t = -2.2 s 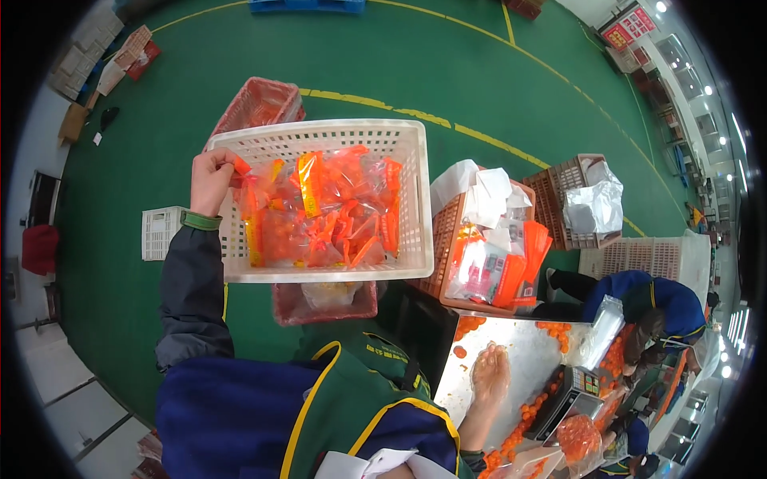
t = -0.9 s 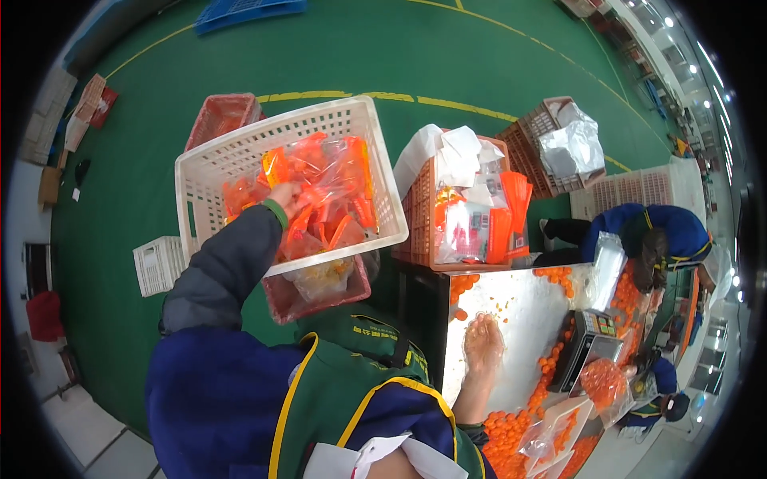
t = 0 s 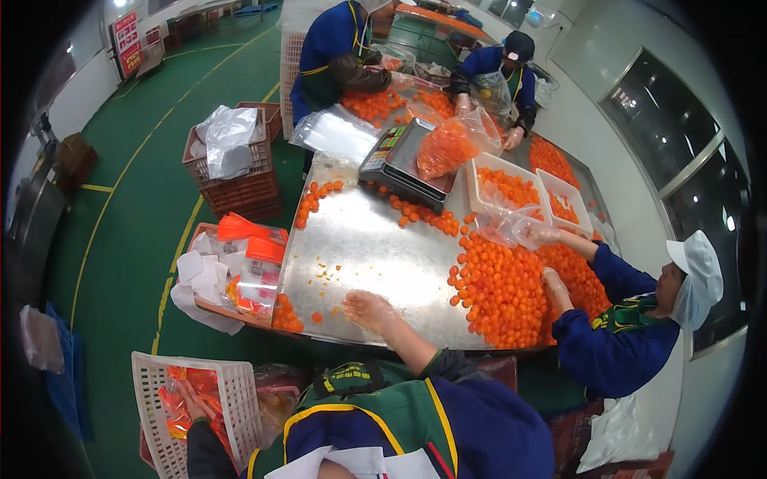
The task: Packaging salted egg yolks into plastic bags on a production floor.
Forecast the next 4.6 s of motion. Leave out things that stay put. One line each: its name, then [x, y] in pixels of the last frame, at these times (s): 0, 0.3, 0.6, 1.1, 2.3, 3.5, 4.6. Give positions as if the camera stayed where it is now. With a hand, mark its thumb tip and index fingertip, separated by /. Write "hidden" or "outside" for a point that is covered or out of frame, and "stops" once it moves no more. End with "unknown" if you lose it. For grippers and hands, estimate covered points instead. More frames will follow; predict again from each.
clear zip bag of egg yolks: [446, 147] [446, 147] [446, 147] [446, 147] [446, 147] [440, 143] [420, 142]
left hand: [196, 391]/[177, 369] [190, 396]/[180, 367] [153, 374]/[140, 361] [371, 330]/[375, 316] [351, 324]/[355, 316] [473, 158]/[477, 143] [403, 114]/[402, 109]
right hand: [355, 292]/[348, 298] [378, 294]/[370, 299] [435, 294]/[435, 289] [502, 271]/[516, 263] [539, 280]/[541, 277] [477, 275]/[477, 276] [476, 275]/[474, 277]

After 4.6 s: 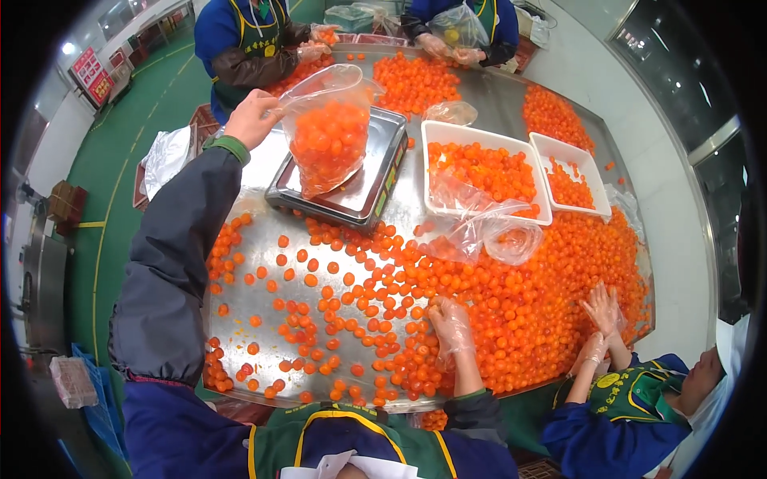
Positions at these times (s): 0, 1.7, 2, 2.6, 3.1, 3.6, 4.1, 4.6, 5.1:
handful of egg yolks: hidden hidden hidden hidden hidden hidden hidden [532, 203] [543, 258]
left hand: [278, 115]/[280, 106] [274, 96]/[285, 67] [285, 125]/[295, 91] [237, 296]/[231, 282] [214, 316]/[211, 303] [221, 297]/[219, 285] [226, 296]/[225, 284] [233, 299]/[232, 288] [225, 304]/[226, 291]
right hand: [433, 310]/[433, 309] [412, 317]/[416, 315] [421, 316]/[425, 316] [402, 150]/[398, 148] [377, 97]/[387, 97] [361, 115]/[365, 113] [373, 118]/[375, 111] [539, 180]/[535, 177] [554, 238]/[550, 241]

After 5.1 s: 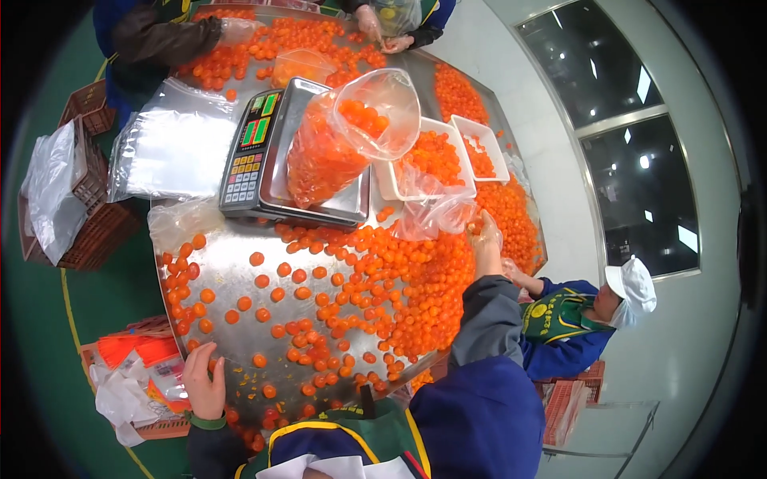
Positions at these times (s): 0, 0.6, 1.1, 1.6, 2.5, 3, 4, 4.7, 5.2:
handful of egg yolks: hidden hidden hidden hidden [517, 184] [473, 232] hidden hidden hidden
left hand: [218, 362]/[212, 348] [236, 364]/[228, 349] [225, 372]/[213, 358] [227, 363]/[216, 350] unknown
right hand: [485, 211]/[481, 213] [516, 129]/[509, 126] [342, 127]/[340, 110] [350, 112]/[346, 103] [512, 173]/[515, 163] [475, 222]/[478, 220] [478, 169]/[478, 172] [392, 108]/[389, 111] [359, 117]/[360, 113]

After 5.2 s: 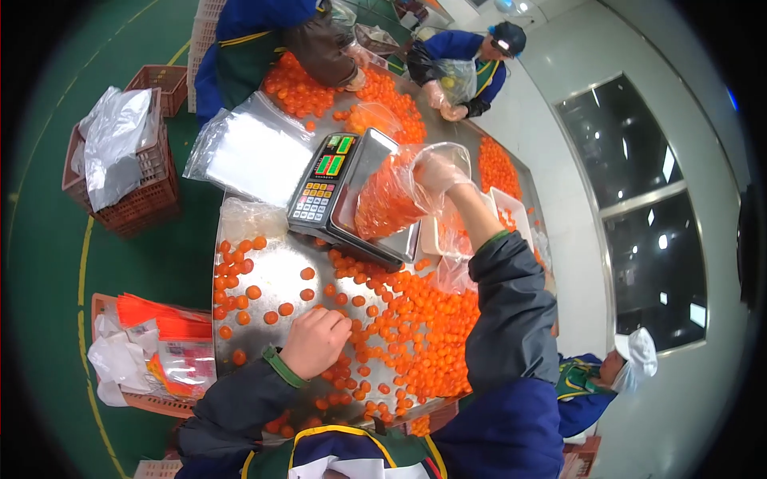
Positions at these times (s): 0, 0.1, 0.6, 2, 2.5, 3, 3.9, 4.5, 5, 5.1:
clear zip bag of egg yolks: [393, 194] [393, 194] [393, 194] [443, 213] [382, 377] [312, 404] [321, 399] [318, 407] stops
left hand: [347, 335]/[346, 328] [340, 331]/[339, 322] [350, 289]/[354, 275] [470, 173]/[455, 168] [416, 328]/[396, 340] [278, 448]/[284, 446] [318, 462]/[323, 456] [304, 470]/[307, 467] [298, 468]/[300, 465] [296, 468]/[297, 465]
right hand: [421, 175]/[421, 172] [410, 175]/[408, 169] [425, 168]/[417, 156] [497, 318]/[490, 317] [418, 329]/[412, 312] [358, 359]/[353, 362] [356, 361]/[361, 360] [381, 353]/[383, 354] [391, 351]/[394, 352] [404, 340]/[405, 341]

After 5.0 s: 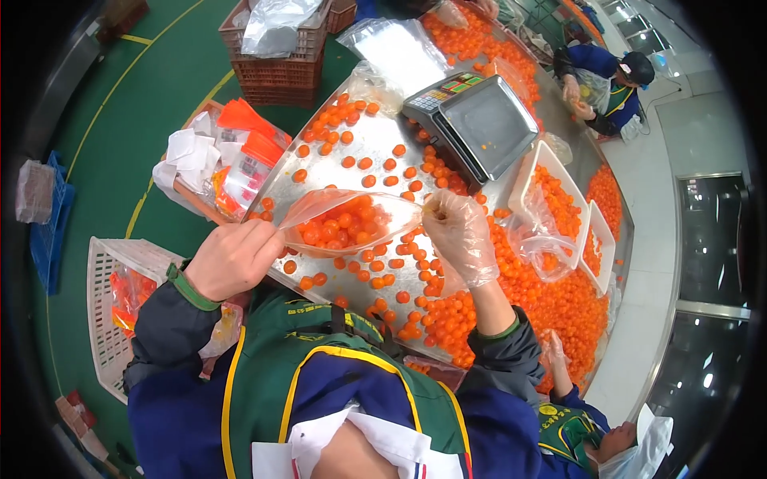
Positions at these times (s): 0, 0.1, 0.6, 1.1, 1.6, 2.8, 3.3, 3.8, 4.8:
clear zip bag of egg yolks: [342, 223] [341, 220] [342, 219] [333, 218] [305, 209] [349, 226] [337, 225] [335, 223] [346, 233]
left hand: [269, 248]/[274, 238] [268, 247]/[272, 238] [265, 241]/[267, 230] [264, 213]/[257, 206] [379, 212]/[378, 207] [328, 213]/[325, 211] [301, 209]/[297, 207] [276, 213]/[270, 212] [335, 209]/[332, 205]
right hand: [437, 207]/[440, 209] [455, 200]/[456, 200] [404, 206]/[402, 196] [395, 208]/[391, 209] [394, 212]/[396, 211] [392, 213]/[391, 211] [391, 208]/[389, 206] [391, 207]/[385, 208] [395, 213]/[392, 211]

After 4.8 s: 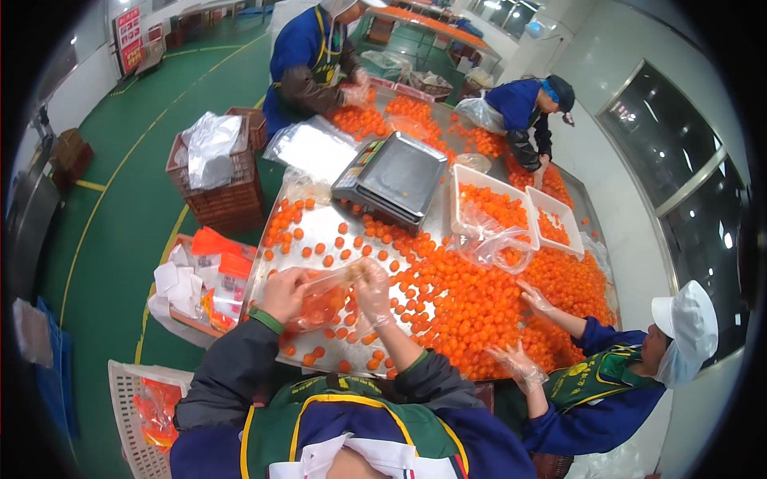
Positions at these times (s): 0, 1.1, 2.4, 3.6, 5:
clear zip bag of egg yolks: [321, 299] [344, 290] outside [150, 470] hidden
left hand: [307, 285]/[304, 283] [331, 264]/[339, 257] outside outside [324, 417]/[324, 402]
right hand: [352, 270]/[349, 270] [376, 291]/[355, 288] outside outside [474, 340]/[475, 331]

